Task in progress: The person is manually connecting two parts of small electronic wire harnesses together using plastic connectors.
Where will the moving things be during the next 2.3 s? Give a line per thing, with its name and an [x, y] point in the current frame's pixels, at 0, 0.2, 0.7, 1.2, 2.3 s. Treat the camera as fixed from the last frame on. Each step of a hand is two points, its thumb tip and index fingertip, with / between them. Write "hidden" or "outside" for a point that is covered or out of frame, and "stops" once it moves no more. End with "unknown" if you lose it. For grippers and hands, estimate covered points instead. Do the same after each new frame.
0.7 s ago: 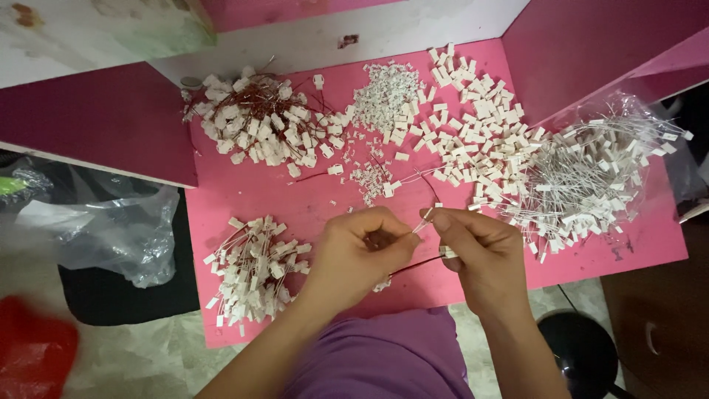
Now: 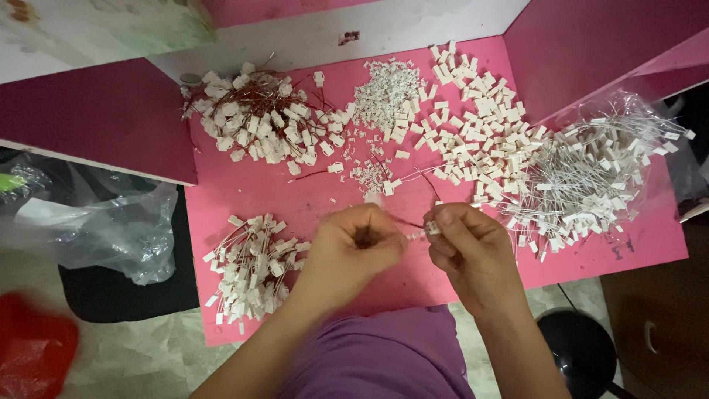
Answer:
red wire harness with white connectors: [405, 222] [398, 219] [400, 225] [406, 231] [402, 237]
white wire harness: [414, 235] [416, 240] [416, 239] [409, 238] [400, 245]
left hand: [400, 242]/[394, 245] [402, 248]/[392, 254] [404, 249]/[393, 255] [402, 243]/[392, 248] [385, 244]/[384, 243]
right hand: [446, 215]/[434, 220] [448, 215]/[432, 223] [436, 215]/[419, 224] [418, 220]/[408, 225] [422, 222]/[409, 233]

